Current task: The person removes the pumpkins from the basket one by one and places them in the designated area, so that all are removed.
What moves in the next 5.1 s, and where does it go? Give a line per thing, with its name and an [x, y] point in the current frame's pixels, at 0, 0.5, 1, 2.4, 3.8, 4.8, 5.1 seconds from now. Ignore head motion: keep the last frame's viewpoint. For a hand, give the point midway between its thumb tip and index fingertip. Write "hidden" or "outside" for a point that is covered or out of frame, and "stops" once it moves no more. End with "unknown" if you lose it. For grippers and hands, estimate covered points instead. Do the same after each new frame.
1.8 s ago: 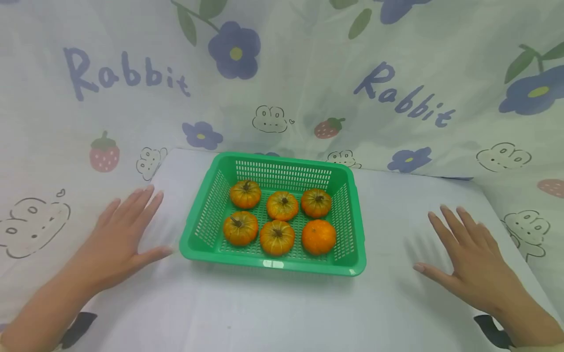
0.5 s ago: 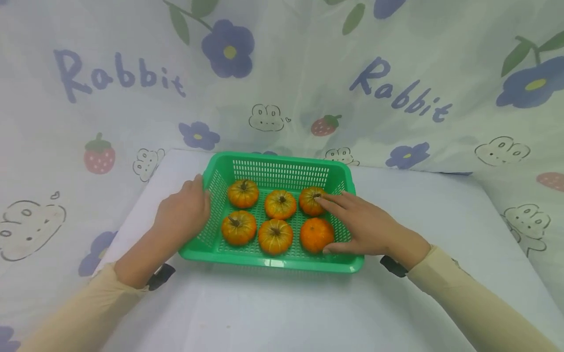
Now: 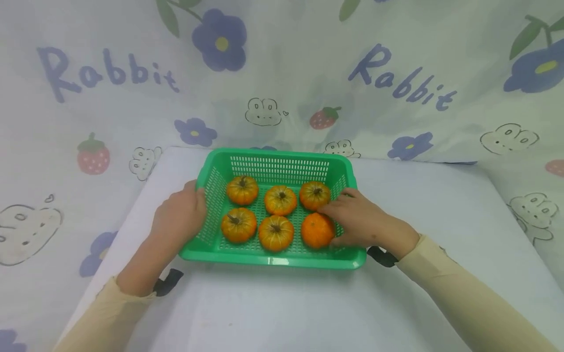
small orange pumpkin: [317, 231] [308, 224] [308, 224] [309, 220] [308, 224] [304, 211] [306, 205]
right hand: [320, 232] [313, 224] [307, 231] [302, 222] [304, 225] [303, 212] [305, 206]

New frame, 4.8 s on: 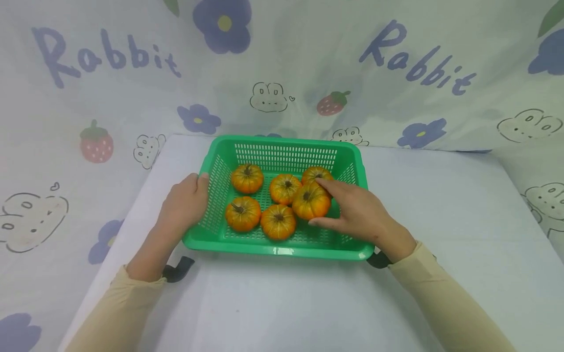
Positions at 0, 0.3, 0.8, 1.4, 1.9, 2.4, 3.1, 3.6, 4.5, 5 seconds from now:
small orange pumpkin: [311, 201] [313, 196] [319, 189] [367, 180] [389, 177] [386, 181] [378, 180] stops
right hand: [310, 203] [312, 196] [321, 191] [371, 183] [392, 179] [389, 182] [380, 181] [380, 184] [390, 193] [390, 186]

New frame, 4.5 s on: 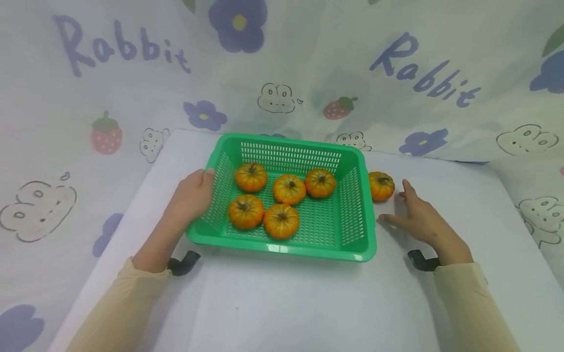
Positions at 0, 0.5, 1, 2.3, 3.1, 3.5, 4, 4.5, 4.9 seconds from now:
left hand: [206, 177] [204, 178] [205, 177] [206, 178] [206, 176] [206, 173] [205, 171] [202, 176] [199, 187]
right hand: [391, 198] [392, 192] [363, 182] [319, 186] [318, 189] stops

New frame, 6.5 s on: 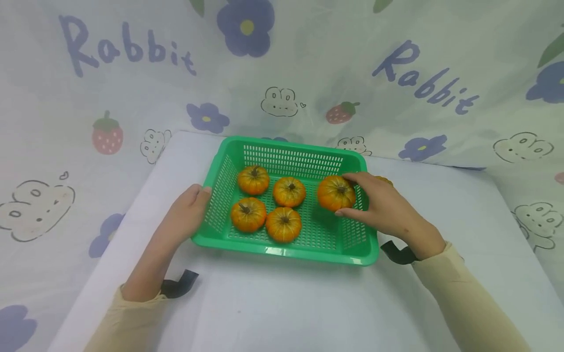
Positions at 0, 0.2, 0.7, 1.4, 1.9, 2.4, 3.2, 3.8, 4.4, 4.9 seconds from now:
small orange pumpkin: [337, 194] [350, 195] [391, 191] [415, 196] [417, 197] [414, 194] [409, 193] stops
right hand: [336, 195] [350, 199] [392, 197] [416, 199] [419, 198] [417, 195] [412, 193] [416, 200] [415, 191] [357, 183]

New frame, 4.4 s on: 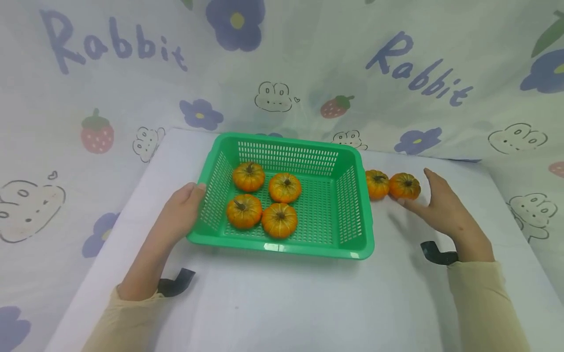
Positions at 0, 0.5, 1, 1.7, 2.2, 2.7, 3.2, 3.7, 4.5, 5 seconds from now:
right hand: [410, 184] [352, 177] [294, 173] [276, 188] stops

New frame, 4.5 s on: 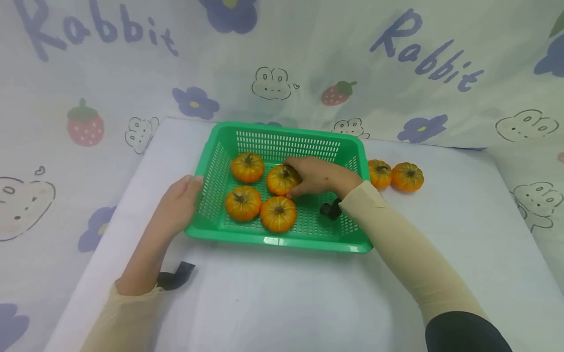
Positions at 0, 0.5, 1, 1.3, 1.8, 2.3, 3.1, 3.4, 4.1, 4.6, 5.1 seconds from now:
small orange pumpkin: [283, 181] [282, 180] [281, 180] [281, 179] [281, 176] [292, 168] [360, 166] [386, 181] [391, 203] [383, 208] [383, 208]
right hand: [278, 181] [278, 181] [276, 181] [276, 179] [277, 176] [290, 167] [361, 168] [388, 182] [391, 205] [382, 210] [381, 209]

